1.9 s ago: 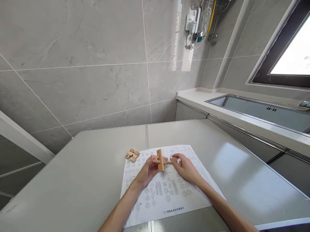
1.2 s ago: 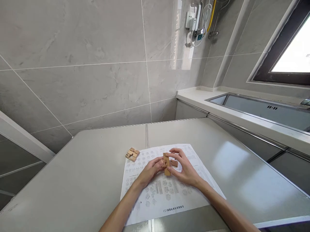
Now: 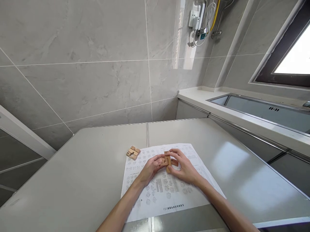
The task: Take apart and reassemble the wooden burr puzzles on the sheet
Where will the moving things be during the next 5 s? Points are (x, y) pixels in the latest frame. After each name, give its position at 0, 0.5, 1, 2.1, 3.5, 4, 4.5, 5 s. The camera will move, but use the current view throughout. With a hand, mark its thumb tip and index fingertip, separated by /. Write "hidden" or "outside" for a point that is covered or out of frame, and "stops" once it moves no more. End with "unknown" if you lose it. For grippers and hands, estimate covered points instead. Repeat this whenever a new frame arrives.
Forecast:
flat reddish slotted wooden piece: (168, 162) (168, 161) (168, 158) (162, 162) (160, 160) (158, 158) (169, 165) (171, 170)
flat reddish slotted wooden piece: (174, 162) (174, 162) (172, 163) (167, 161) (167, 159) (174, 154) (184, 151) (176, 149)
flat reddish notched wooden piece: (164, 161) (163, 161) hidden hidden hidden (171, 161) stops
left hand: (163, 160)/(169, 156) (162, 160)/(168, 155) (169, 164)/(169, 156) (161, 157)/(166, 159) (160, 156)/(164, 155) (158, 154)/(161, 154) (168, 164)/(170, 163) (171, 169)/(173, 169)
right hand: (171, 167)/(165, 157) (171, 166)/(164, 156) (168, 165)/(167, 161) (170, 164)/(167, 163) (172, 158)/(172, 163) (176, 151)/(177, 159) (182, 148)/(185, 155) (178, 150)/(178, 156)

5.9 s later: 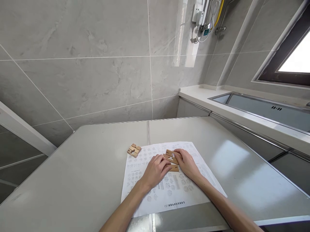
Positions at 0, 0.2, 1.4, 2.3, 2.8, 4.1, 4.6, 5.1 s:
flat reddish slotted wooden piece: (173, 168) (173, 168) (152, 157) (148, 157) stops
flat reddish slotted wooden piece: (170, 153) (170, 155) hidden (142, 149) stops
flat reddish notched wooden piece: (171, 159) (172, 162) (150, 150) (144, 153) stops
left hand: (172, 167)/(172, 166) (172, 168)/(172, 162) (157, 155)/(150, 147) (168, 166)/(165, 171) (167, 166)/(165, 170) (167, 166)/(165, 170) (141, 145)/(139, 143) (138, 146)/(131, 141)
right hand: (177, 154)/(174, 154) (176, 154)/(173, 155) (176, 157)/(174, 152) (175, 159)/(172, 162) stops

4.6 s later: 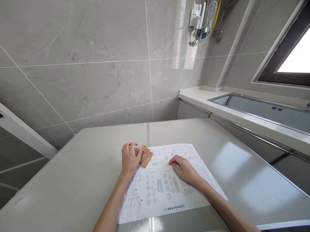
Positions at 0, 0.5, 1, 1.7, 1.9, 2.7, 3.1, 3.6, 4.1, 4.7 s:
pale notched wooden bar: (133, 149) (133, 149) (132, 147) (176, 172) (176, 170) (177, 157) (174, 161) (176, 163) (180, 166) (179, 168)
pale notched wooden bar: (130, 154) (131, 152) (130, 151) (167, 175) (168, 172) (164, 167) (163, 167) (164, 167) stops
pale notched wooden bar: (132, 151) (132, 151) (131, 149) (171, 172) (171, 169) (168, 165) (167, 164) (168, 165) (168, 165) (173, 158)
left hand: (141, 148)/(139, 146) (137, 149)/(131, 144) (135, 148)/(129, 142) (180, 181)/(176, 159) (179, 181)/(172, 156) (178, 177)/(170, 156) (177, 174)/(167, 155) (178, 175)/(169, 158) (177, 175)/(170, 156) (176, 175)/(167, 159)
right hand: (174, 164)/(170, 166) (175, 164)/(170, 166) (174, 164)/(170, 166) (172, 162)/(165, 164) (172, 160)/(166, 163) (172, 157)/(171, 157) (172, 162)/(169, 161) (177, 151)/(174, 157) (180, 152)/(170, 160) (178, 153)/(166, 159)

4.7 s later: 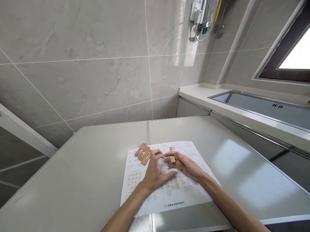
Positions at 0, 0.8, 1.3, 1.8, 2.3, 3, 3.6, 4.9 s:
pale notched wooden bar: (179, 165) (173, 163) (169, 162) stops
pale notched wooden bar: (166, 166) (168, 167) (162, 153) (162, 152) (163, 151) (163, 153) (165, 152) (168, 152)
pale notched wooden bar: (172, 155) (173, 156) (181, 147) (178, 147) (173, 152) (167, 153) stops
left hand: (176, 173)/(167, 157) (178, 166)/(178, 169) (165, 155)/(166, 159) (161, 153)/(162, 161) (163, 154)/(165, 158) (164, 156)/(166, 156) (167, 157)/(169, 158) (168, 159)/(170, 159)
right hand: (177, 151)/(165, 156) (177, 152)/(166, 154) (179, 149)/(180, 147) (175, 151)/(171, 151) (170, 157)/(169, 161) (171, 154)/(165, 158) (169, 160)/(171, 157) (171, 157)/(172, 161)

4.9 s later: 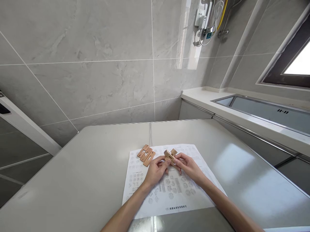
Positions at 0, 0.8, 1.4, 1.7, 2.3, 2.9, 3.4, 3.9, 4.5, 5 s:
pale notched wooden bar: (171, 154) (173, 156) (173, 157) (174, 157) (174, 157) (165, 152) (166, 153) (165, 159) (167, 162) (168, 163)
pale notched wooden bar: (169, 155) (168, 157) (167, 156) (167, 157) (167, 157) (161, 154) (162, 156) (161, 155) (165, 157) (165, 157)
left hand: (171, 160)/(172, 161) (171, 161)/(173, 162) (171, 161)/(172, 160) (172, 162)/(172, 159) (172, 160)/(172, 160) (162, 153)/(163, 156) (164, 153)/(165, 156) (160, 152)/(164, 158) (162, 153)/(166, 156) unknown
right hand: (174, 159)/(175, 163) (173, 161)/(174, 164) (171, 163)/(171, 163) (171, 163)/(170, 163) (171, 164)/(171, 164) (177, 157)/(177, 158) (172, 164)/(171, 163) (174, 160)/(172, 155) (174, 159)/(173, 157) (173, 161)/(173, 159)

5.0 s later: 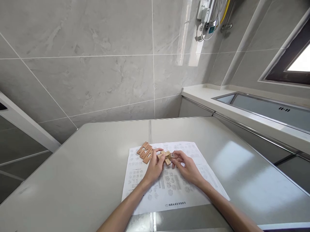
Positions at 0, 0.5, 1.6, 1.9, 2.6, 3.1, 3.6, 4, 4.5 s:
flat reddish slotted wooden piece: (148, 157) (148, 157) (148, 157) (148, 157) (148, 157) (148, 157) (148, 157) (153, 151) (153, 152)
pale notched wooden bar: (173, 156) (172, 156) (172, 158) (171, 157) (171, 157) (172, 161) (171, 158) (190, 146) (195, 147)
pale notched wooden bar: (168, 160) (169, 161) (171, 164) (171, 163) (171, 165) (173, 166) (172, 164) (190, 147) (195, 148)
pale notched wooden bar: (165, 155) (165, 155) (166, 158) (166, 157) (166, 158) (167, 162) (167, 159) (191, 144) (196, 146)
right hand: (173, 159)/(172, 156) (174, 158)/(173, 156) (174, 160)/(171, 157) (174, 158)/(171, 154) (173, 158)/(172, 160) (175, 158)/(180, 167) (175, 155)/(180, 166) (188, 145)/(190, 152) (185, 149)/(190, 153)

